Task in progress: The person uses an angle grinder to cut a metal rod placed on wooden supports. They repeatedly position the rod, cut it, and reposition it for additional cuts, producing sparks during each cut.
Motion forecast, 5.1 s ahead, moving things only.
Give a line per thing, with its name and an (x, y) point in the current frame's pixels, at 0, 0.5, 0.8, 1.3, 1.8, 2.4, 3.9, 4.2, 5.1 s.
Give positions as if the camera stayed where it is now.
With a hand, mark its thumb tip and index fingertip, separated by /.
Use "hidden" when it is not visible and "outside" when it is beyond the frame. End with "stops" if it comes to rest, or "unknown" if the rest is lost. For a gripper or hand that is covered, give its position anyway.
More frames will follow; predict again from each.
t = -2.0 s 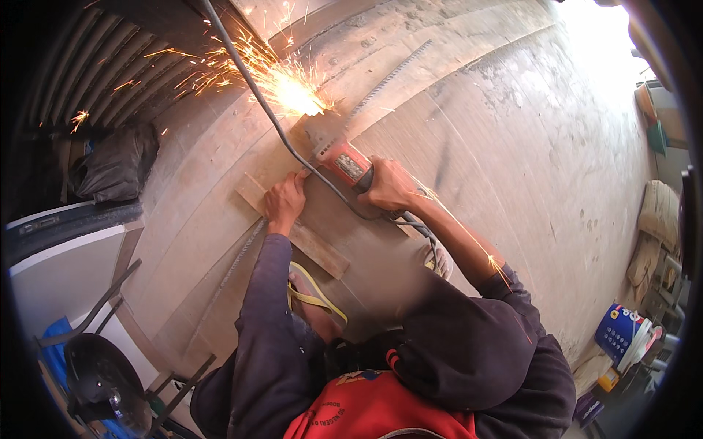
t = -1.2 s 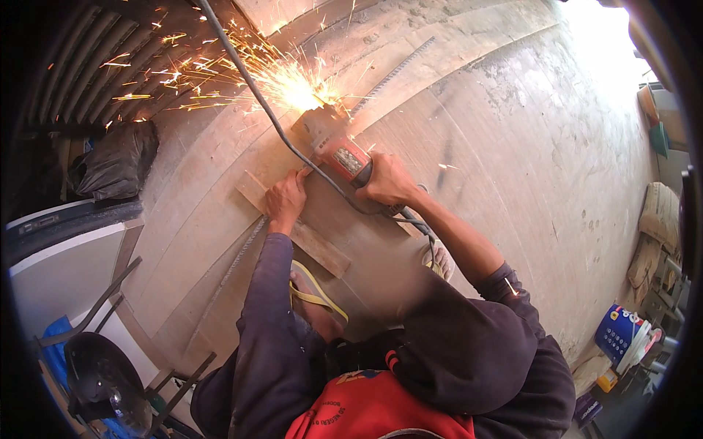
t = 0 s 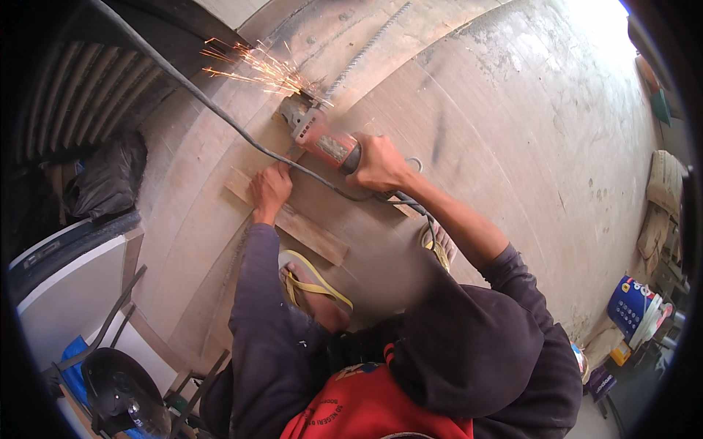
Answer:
red angle grinder: (321, 135) (322, 134) (324, 135) (325, 135) (325, 135) (342, 131) (333, 141) (335, 141) (334, 136)
left hand: (285, 161)/(283, 166) (287, 161)/(287, 164) (288, 158)/(289, 166) (289, 158)/(287, 167) (288, 157)/(286, 169) (299, 164)/(303, 158) (305, 153)/(295, 167) (302, 154)/(295, 167) (296, 162)/(288, 174)

